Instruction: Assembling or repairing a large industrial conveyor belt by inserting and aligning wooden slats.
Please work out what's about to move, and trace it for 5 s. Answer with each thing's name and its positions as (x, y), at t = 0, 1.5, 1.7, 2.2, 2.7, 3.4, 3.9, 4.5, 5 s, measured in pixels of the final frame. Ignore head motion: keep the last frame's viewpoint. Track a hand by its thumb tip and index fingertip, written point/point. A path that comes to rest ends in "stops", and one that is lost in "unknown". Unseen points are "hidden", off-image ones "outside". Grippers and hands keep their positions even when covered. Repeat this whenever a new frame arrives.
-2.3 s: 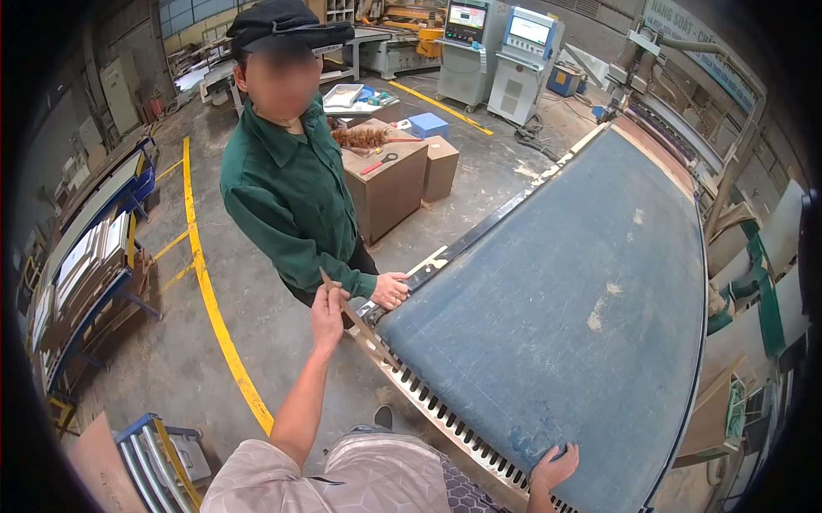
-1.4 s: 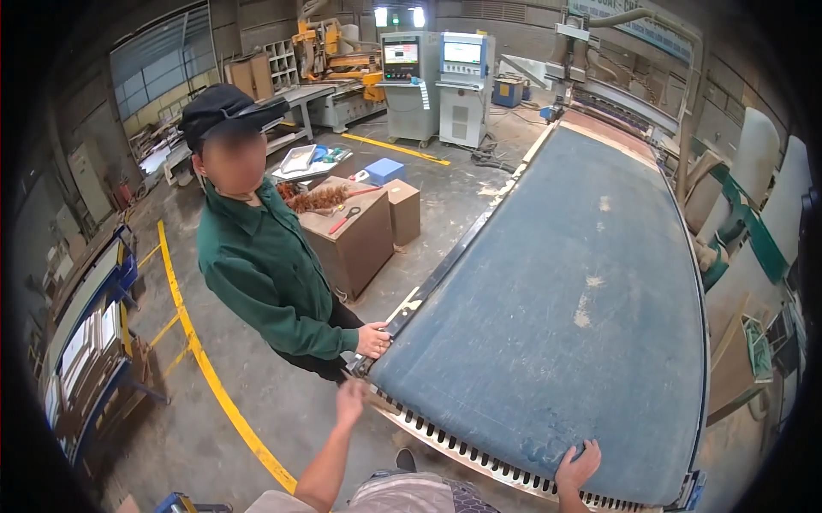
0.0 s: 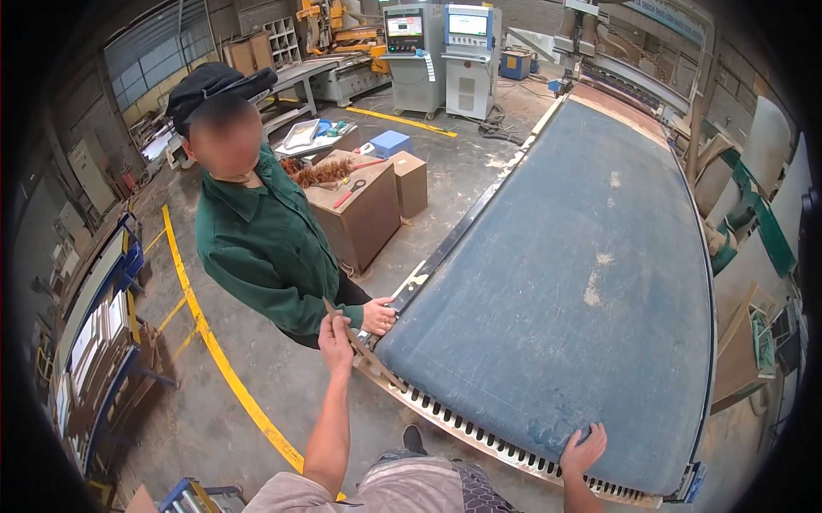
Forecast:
thin wooden slat: (363, 349) (375, 375) (354, 358) (351, 349) (359, 350) (375, 366) (384, 378) (384, 378) (378, 374)
left hand: (335, 318)/(339, 314) (373, 372)/(370, 381) (338, 347)/(340, 352) (327, 325)/(329, 332) (335, 318)/(338, 322) (362, 349)/(361, 354) (385, 372)/(379, 374) (388, 379)/(385, 379) (387, 381)/(385, 380)
right hand: (580, 434)/(595, 427) (581, 432)/(595, 424) (583, 434)/(597, 426) (581, 433)/(595, 423) (584, 434)/(597, 425) (585, 432)/(599, 422) (587, 432)/(601, 425) (611, 421)/(624, 421) (409, 375)/(405, 371)

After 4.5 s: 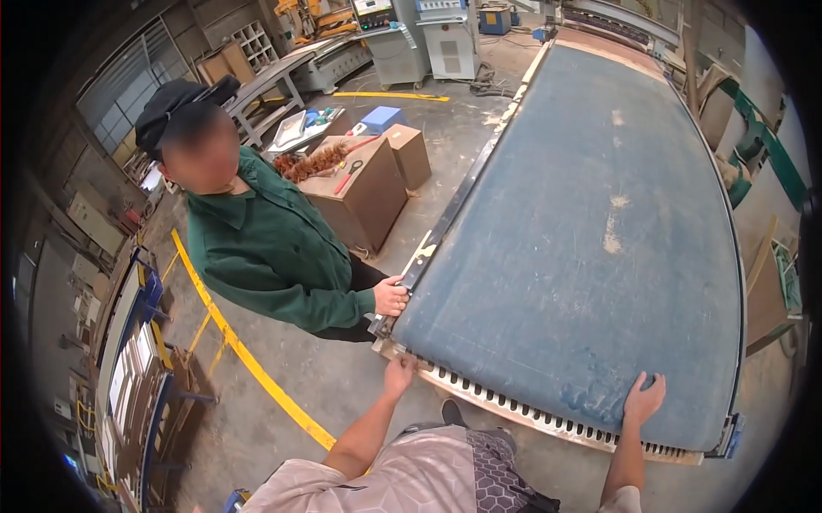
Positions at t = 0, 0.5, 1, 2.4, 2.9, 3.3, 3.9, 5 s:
left hand: (413, 360)/(410, 360) (413, 362)/(412, 361) (392, 349)/(390, 349) (382, 367)/(381, 366) (403, 358)/(399, 361) (414, 368)/(413, 372) (411, 361)/(409, 364) (387, 353)/(386, 354)
right hand: (647, 376)/(659, 375) (425, 356)/(422, 352) (636, 366)/(649, 361) (639, 370)/(651, 367) (637, 366)/(650, 362) (642, 373)/(656, 369) (636, 369)/(650, 365) (638, 367)/(651, 363)

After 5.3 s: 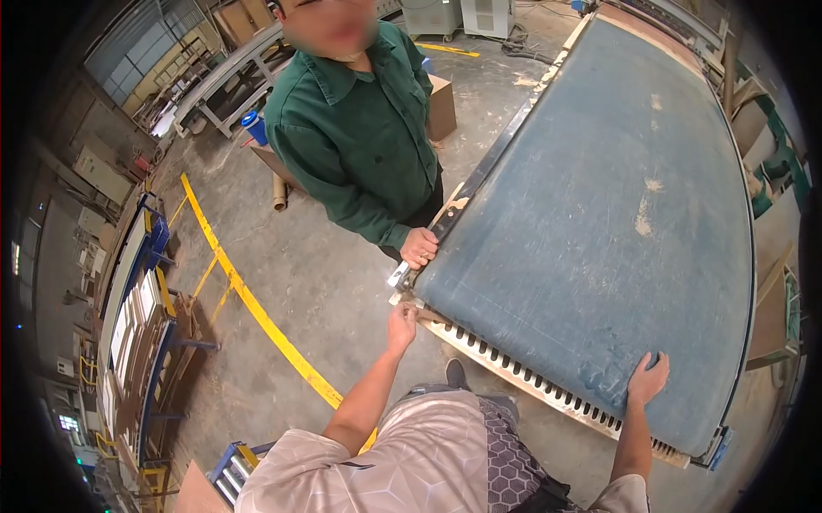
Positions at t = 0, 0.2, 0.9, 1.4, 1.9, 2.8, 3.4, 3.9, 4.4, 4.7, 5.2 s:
thin wooden slat: (421, 314) (423, 316) (423, 320) (408, 314) (393, 314) (427, 315) (419, 310) (406, 302) (421, 313) (429, 316) (419, 315)
left hand: (412, 308)/(413, 306) (413, 311)/(413, 310) (410, 311)/(410, 310) (371, 301)/(374, 303) (347, 307)/(350, 311) (422, 305)/(421, 308) (391, 293)/(392, 293) (376, 287)/(379, 287) (398, 297)/(400, 301) (423, 309)/(422, 311) (397, 302)/(398, 305)

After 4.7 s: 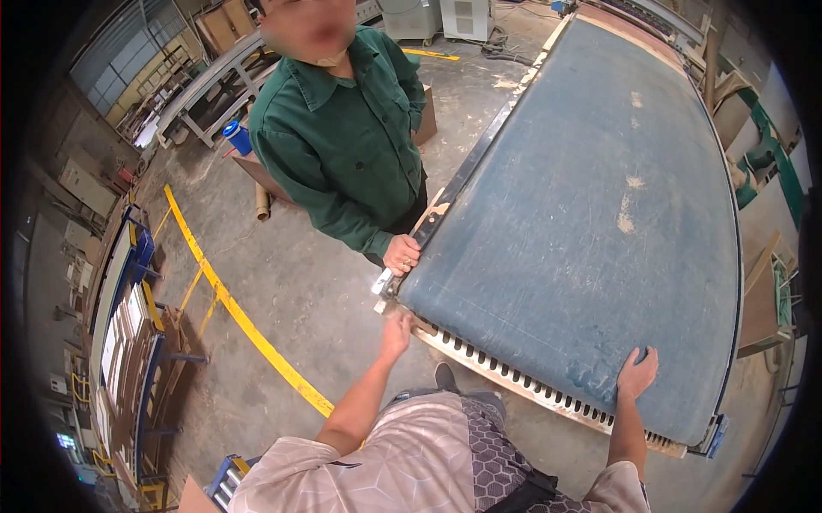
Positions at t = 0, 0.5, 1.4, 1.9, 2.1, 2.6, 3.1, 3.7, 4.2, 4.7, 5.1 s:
left hand: (407, 315)/(407, 317) (381, 310)/(382, 312) (391, 324)/(389, 328) (377, 312)/(378, 316) (391, 317)/(391, 321) (390, 320)/(387, 320) (381, 315)/(389, 322) (385, 322)/(389, 326) (384, 316)/(388, 321) (385, 320)/(388, 326) (391, 319)/(394, 321)

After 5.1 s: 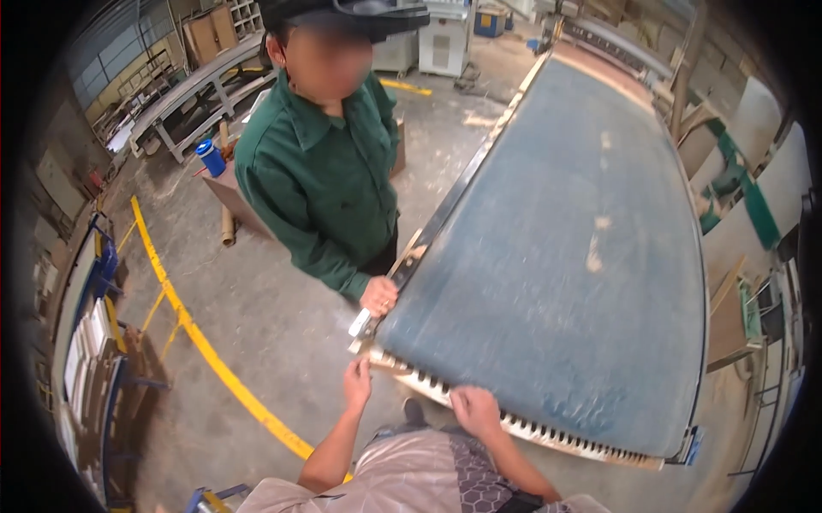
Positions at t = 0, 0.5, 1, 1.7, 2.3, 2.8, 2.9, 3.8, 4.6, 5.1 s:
left hand: (366, 358)/(367, 360) (365, 360)/(368, 363) (370, 355)/(372, 356) (360, 356)/(361, 356) (371, 357)/(369, 355) (366, 358)/(367, 356) (384, 358)/(382, 356) (377, 360)/(375, 361) stops
right hand: (454, 397)/(457, 394) (603, 384)/(613, 380) (593, 382)/(604, 375) (591, 381)/(601, 374) (592, 381)/(604, 374) (591, 382)/(603, 374) (592, 382)/(604, 375) (465, 341)/(471, 324) (581, 378)/(591, 367) (581, 381)/(591, 370)

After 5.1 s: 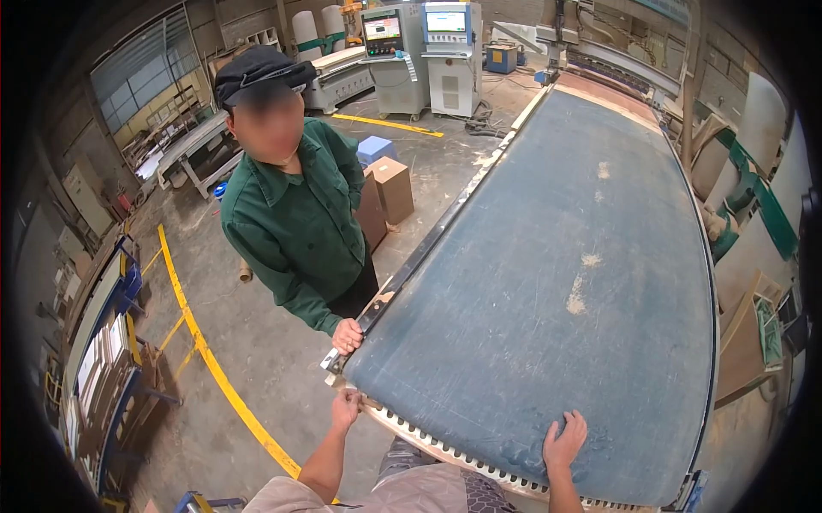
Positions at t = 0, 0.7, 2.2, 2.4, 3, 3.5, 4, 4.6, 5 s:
right hand: (557, 427)/(569, 416) (437, 412)/(435, 409) (419, 441)/(423, 438) (448, 388)/(450, 385) (454, 415)/(458, 402) (457, 332)/(473, 291) (544, 185)/(587, 165) (669, 128)/(705, 132) (611, 216)/(627, 227)

